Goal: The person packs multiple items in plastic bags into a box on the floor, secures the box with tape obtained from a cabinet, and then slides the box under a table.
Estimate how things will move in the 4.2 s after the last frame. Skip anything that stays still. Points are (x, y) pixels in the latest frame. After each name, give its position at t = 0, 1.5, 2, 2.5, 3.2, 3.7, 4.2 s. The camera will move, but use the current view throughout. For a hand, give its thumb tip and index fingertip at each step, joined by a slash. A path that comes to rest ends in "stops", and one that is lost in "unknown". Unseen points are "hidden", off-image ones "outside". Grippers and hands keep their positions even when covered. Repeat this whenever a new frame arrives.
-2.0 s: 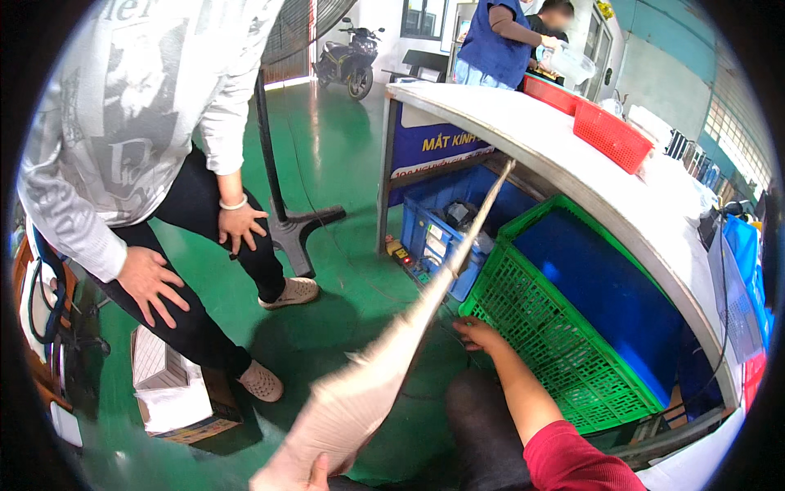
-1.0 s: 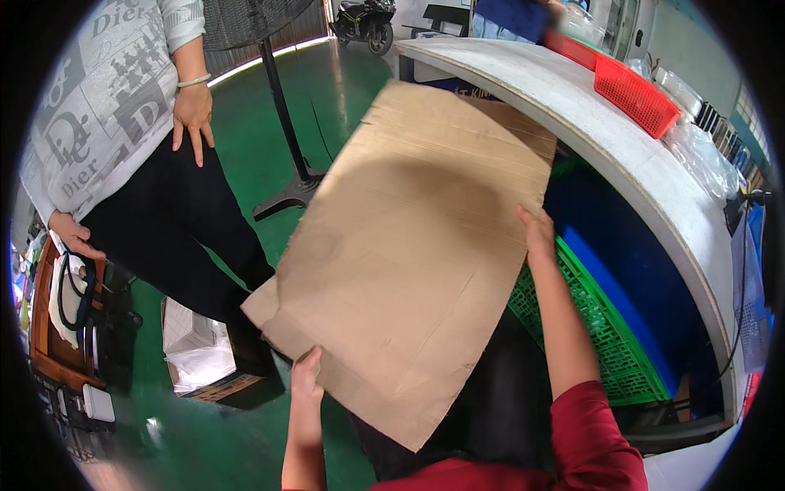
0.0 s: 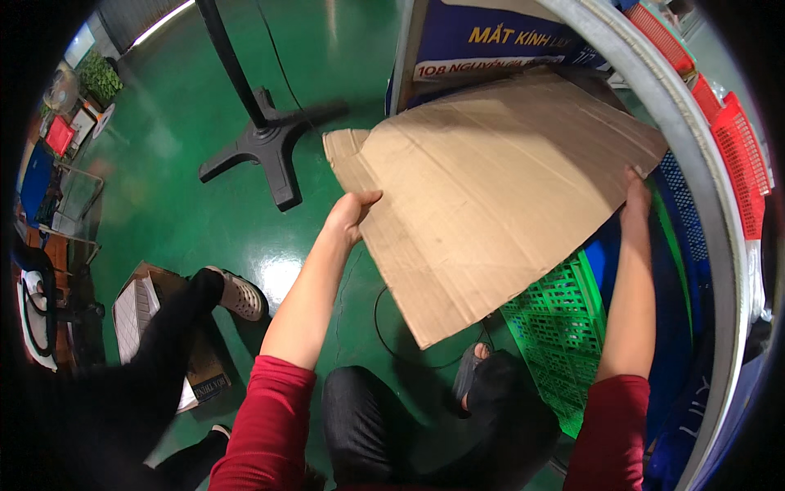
flat brown cardboard sheet: (491, 190) (495, 176) (493, 191) (495, 166) (501, 139) (508, 152) (489, 174)
left hand: (379, 195)/(385, 192) (344, 250)/(339, 248) (299, 378)/(304, 376) (330, 332)/(333, 328) (370, 271)/(371, 265) (302, 419)/(301, 412) (247, 431)/(244, 425)
right hand: (627, 166)/(626, 165) (595, 204)/(618, 181) (538, 269)/(546, 234) (516, 254)/(503, 227) (462, 225)/(434, 206) (430, 198)/(425, 194) (448, 158)/(443, 147)

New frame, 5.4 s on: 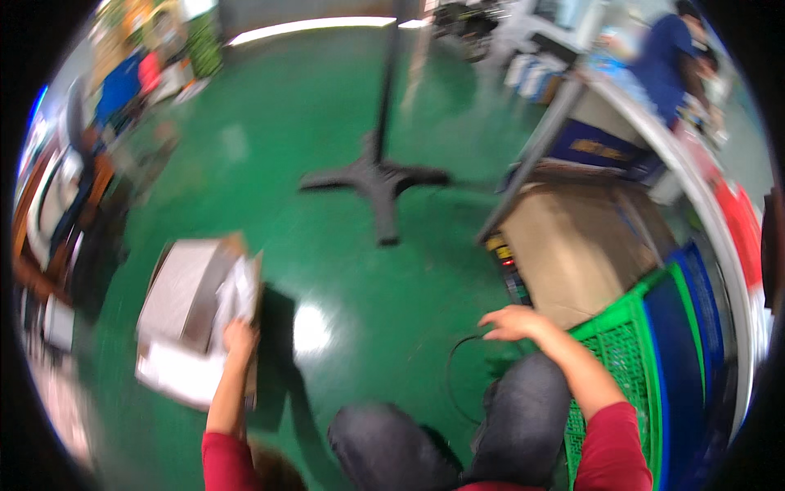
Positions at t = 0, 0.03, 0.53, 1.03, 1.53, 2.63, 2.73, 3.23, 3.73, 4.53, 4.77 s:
open cardboard box of bagged items: (199, 317) (203, 316) (244, 341) (255, 351) (255, 349) (246, 352) (244, 352) (245, 348) (248, 345) (244, 344) (277, 344)
left hand: (256, 330)/(249, 327) (259, 333)/(252, 330) (281, 422)/(280, 413) (333, 385)/(330, 364) (329, 359)/(328, 352) (353, 358)/(350, 352) (351, 360)/(349, 350) (332, 347)/(328, 340) (340, 343)/(323, 341) (223, 446)/(205, 435) (234, 441)/(217, 423)
right hand: (489, 341)/(484, 325) (492, 341)/(488, 325) (371, 331)/(378, 318) (336, 329)/(332, 321) (330, 338)/(331, 335) (326, 325)/(323, 313) (324, 327)/(323, 312) (330, 327)/(323, 316) (322, 333)/(321, 318) (330, 308)/(328, 303) (384, 320)/(383, 312)

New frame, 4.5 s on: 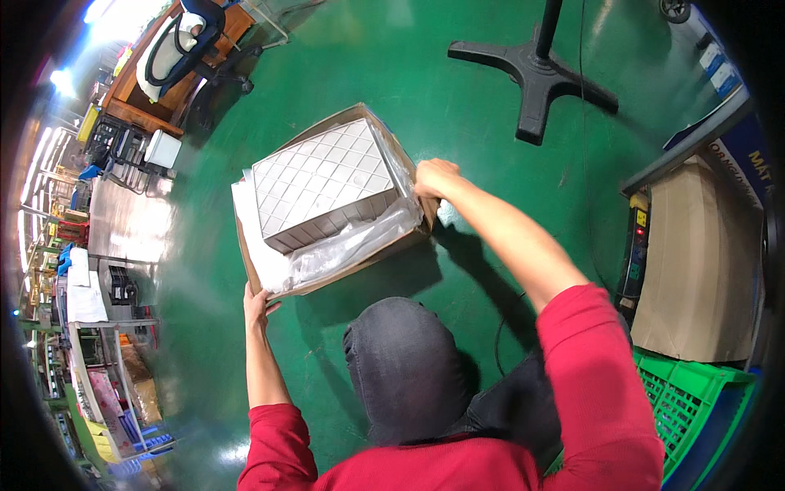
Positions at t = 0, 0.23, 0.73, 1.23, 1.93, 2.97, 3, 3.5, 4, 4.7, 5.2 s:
open cardboard box of bagged items: (331, 200) (364, 209) (517, 221) (528, 218) (531, 215) (531, 215) (531, 215) (531, 215) (531, 215) (531, 215) hidden
left hand: (267, 290)/(257, 275) (279, 288)/(272, 267) (400, 265)/(398, 239) (379, 322)/(387, 314) (164, 314)/(185, 307) outside outside outside unknown
right hand: (425, 187)/(427, 182) (478, 223)/(482, 214) (608, 298)/(616, 289) (579, 351)/(578, 341) outside outside outside outside outside (668, 27)/(664, 24) unknown

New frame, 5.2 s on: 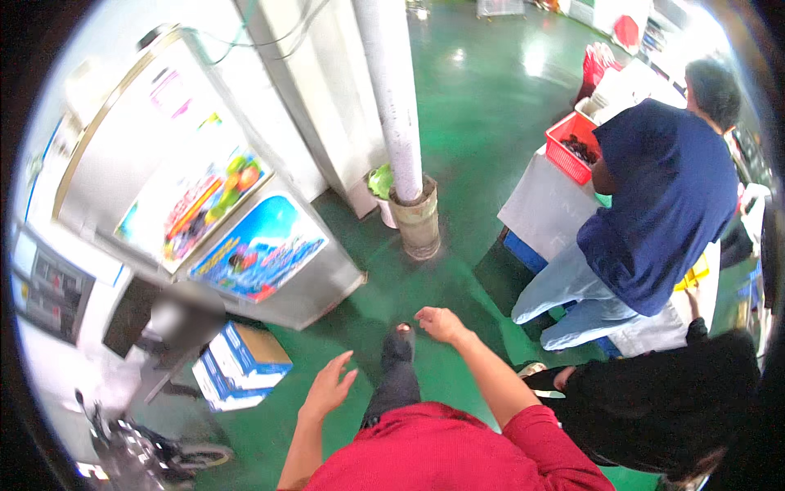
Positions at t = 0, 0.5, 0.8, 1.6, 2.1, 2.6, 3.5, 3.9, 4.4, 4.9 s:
sliding glass cabinet door: hidden hidden hidden (297, 14) (297, 14) (275, 17) (285, 7) (287, 5) (301, 11) (301, 11)
orange tape dispenser with tape roll: hidden hidden hidden hidden hidden hidden hidden outside outside (318, 19)
left hand: (360, 370)/(355, 350) (483, 152)/(482, 152) (460, 166)/(455, 170) (413, 51)/(414, 54) (326, 19)/(324, 19) (285, 15)/(283, 15) (301, 12)/(299, 11) (304, 11)/(302, 11) outside (316, 6)/(315, 7)
right hand: (423, 324)/(420, 317) (529, 205)/(523, 207) (512, 129)/(508, 129) (454, 52)/(452, 54) (379, 14)/(377, 16) (330, 7)/(327, 8) outside outside outside (314, 13)/(310, 19)

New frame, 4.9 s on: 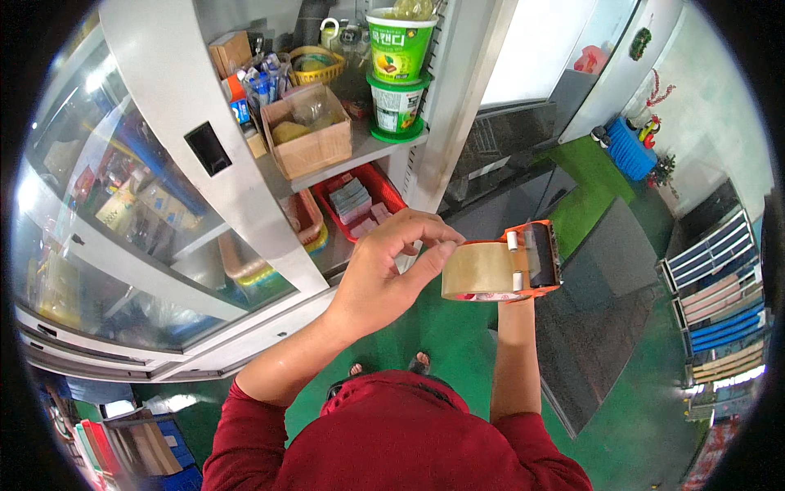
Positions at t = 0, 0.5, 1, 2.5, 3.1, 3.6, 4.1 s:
orange tape dispenser with tape roll: (505, 265) (477, 298) (472, 343) (519, 338) (449, 326) hidden outside
strip of clear tape: hidden hidden hidden (353, 312) (390, 338) (305, 397) (261, 424)
left hand: (447, 251)/(453, 239) (444, 279)/(427, 274) (423, 317)/(418, 316) (196, 265)/(204, 277) (367, 308)/(362, 299) (223, 399)/(216, 396) (243, 411)/(237, 406)
right hand: (547, 238)/(506, 225) (511, 273)/(502, 300) (507, 329)/(506, 340) (533, 328)/(545, 329) (449, 313)/(469, 316) unknown

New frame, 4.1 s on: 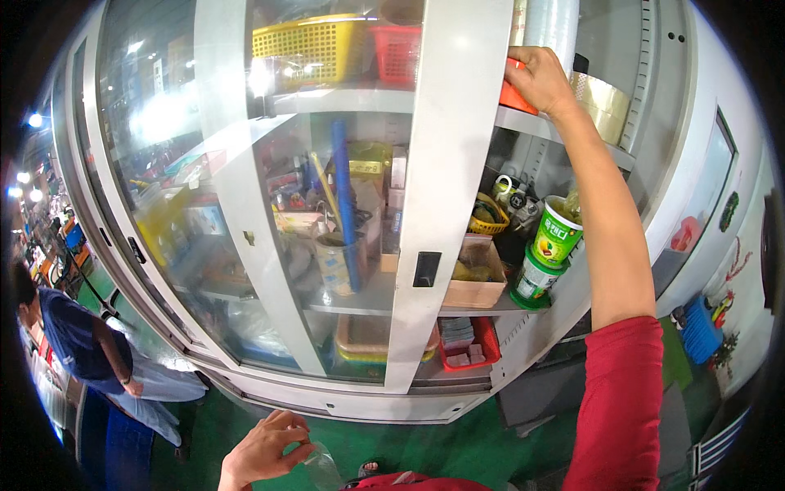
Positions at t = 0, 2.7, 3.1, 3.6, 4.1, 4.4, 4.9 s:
strip of clear tape: (321, 466) (114, 375) (91, 284) (97, 257) (101, 233) (95, 225) hidden
left hand: (313, 451)/(307, 444) (101, 343)/(102, 345) (85, 274)/(85, 276) (92, 248)/(92, 251) (94, 227)/(93, 229) (92, 218)/(92, 220) (78, 226)/(78, 229)
right hand: (491, 62)/(497, 55) (129, 348)/(123, 339) (130, 276)/(131, 277) (170, 264)/(169, 265) (131, 224)/(131, 225) (143, 235)/(143, 235) (119, 210)/(119, 210)

